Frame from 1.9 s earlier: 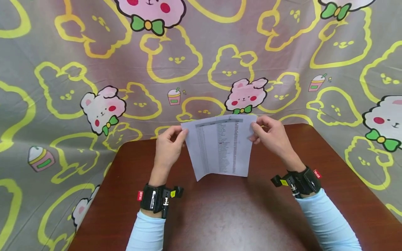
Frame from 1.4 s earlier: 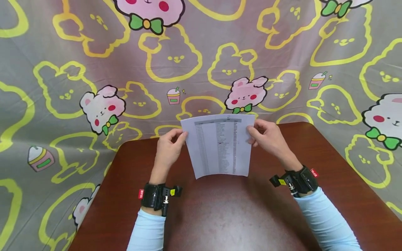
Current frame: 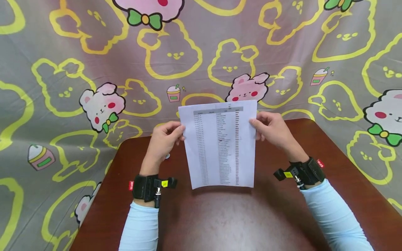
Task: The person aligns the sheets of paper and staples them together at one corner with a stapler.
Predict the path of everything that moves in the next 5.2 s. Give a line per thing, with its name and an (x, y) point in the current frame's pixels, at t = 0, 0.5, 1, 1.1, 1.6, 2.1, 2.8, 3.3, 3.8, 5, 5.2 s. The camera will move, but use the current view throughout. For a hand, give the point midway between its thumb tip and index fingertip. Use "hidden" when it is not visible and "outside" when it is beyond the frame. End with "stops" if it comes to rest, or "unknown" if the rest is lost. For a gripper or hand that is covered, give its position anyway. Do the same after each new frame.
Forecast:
stack of printed paper sheets: (220, 146) (221, 167) (224, 179) (223, 181) (225, 186) (225, 190) (227, 195) (224, 199) stops
left hand: (178, 128) (181, 141) (186, 157) (186, 159) (189, 164) (189, 167) (186, 169) (175, 161) (162, 148) (153, 147) (152, 145)
right hand: (239, 123) (235, 137) (233, 151) (233, 154) (233, 159) (234, 161) (236, 162) (227, 157) (199, 157) (167, 152) (166, 151)

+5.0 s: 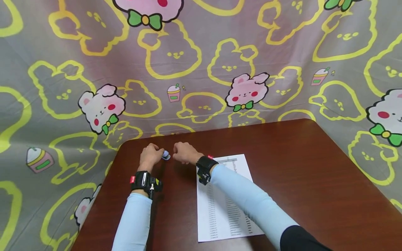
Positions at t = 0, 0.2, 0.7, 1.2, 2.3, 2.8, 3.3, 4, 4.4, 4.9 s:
small lavender stapler: (165, 155) (165, 155) (165, 154) (161, 154) (165, 152) (179, 146) (212, 139) (237, 144) stops
left hand: (154, 148) (153, 147) (154, 146) (149, 144) (157, 149) (169, 143) (201, 138) (225, 143) (222, 145) (185, 156)
right hand: (168, 154) (166, 152) (161, 153) (158, 154) (160, 156) (173, 150) (204, 144) (228, 148) (230, 147) (236, 154)

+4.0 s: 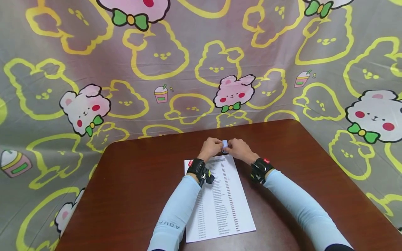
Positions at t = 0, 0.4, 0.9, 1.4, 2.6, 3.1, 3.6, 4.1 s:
left hand: (214, 144) (210, 146) (174, 157) (179, 160) (176, 156) (178, 155) (180, 158) (180, 158)
right hand: (217, 148) (219, 148) (224, 155) (223, 157) (221, 149) (221, 149) (223, 152) (223, 152)

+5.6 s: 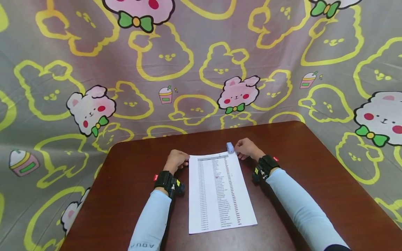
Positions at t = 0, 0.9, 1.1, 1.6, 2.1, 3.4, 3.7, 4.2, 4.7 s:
left hand: (181, 155) (217, 142) (218, 142) (219, 145) (219, 147) (220, 149) stops

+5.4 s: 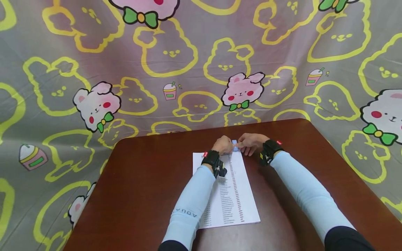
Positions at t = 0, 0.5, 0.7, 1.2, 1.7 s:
right hand: (227, 147) (229, 144) (229, 139) (225, 141) (231, 139)

